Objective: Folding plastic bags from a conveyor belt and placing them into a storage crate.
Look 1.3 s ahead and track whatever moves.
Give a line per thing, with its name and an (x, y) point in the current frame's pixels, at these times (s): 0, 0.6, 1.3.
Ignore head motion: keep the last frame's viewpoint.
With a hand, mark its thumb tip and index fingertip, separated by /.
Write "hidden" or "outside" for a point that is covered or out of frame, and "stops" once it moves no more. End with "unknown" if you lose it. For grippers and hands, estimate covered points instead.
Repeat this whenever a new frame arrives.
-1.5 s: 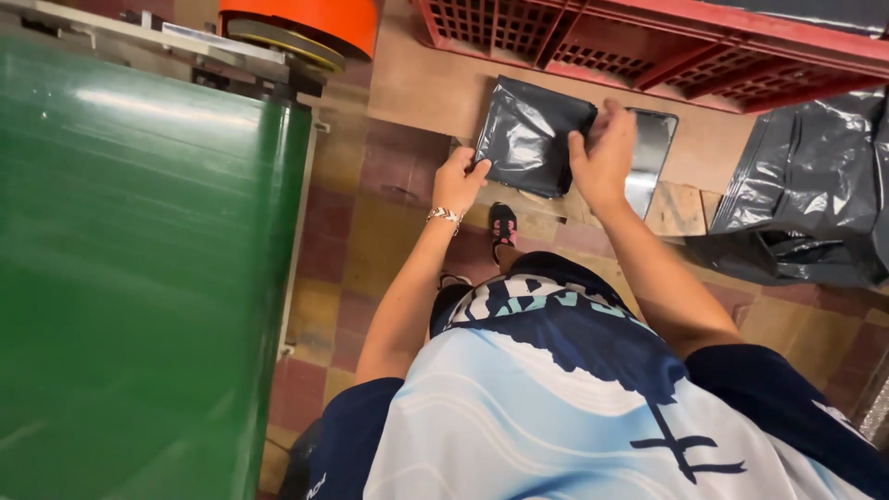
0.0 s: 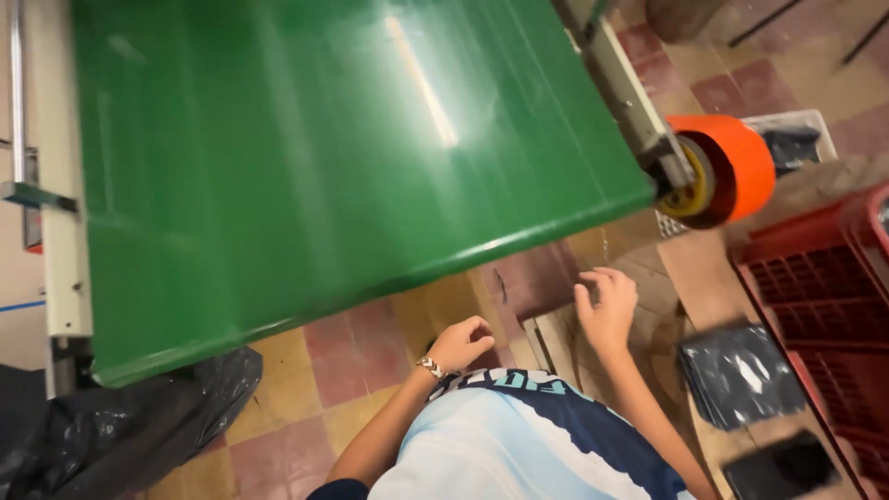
left hand: (493, 341)/(490, 333) (413, 323)/(411, 315) (442, 280)/(438, 237)
right hand: (578, 287)/(582, 278) (484, 248)/(487, 239) (521, 184)/(561, 172)

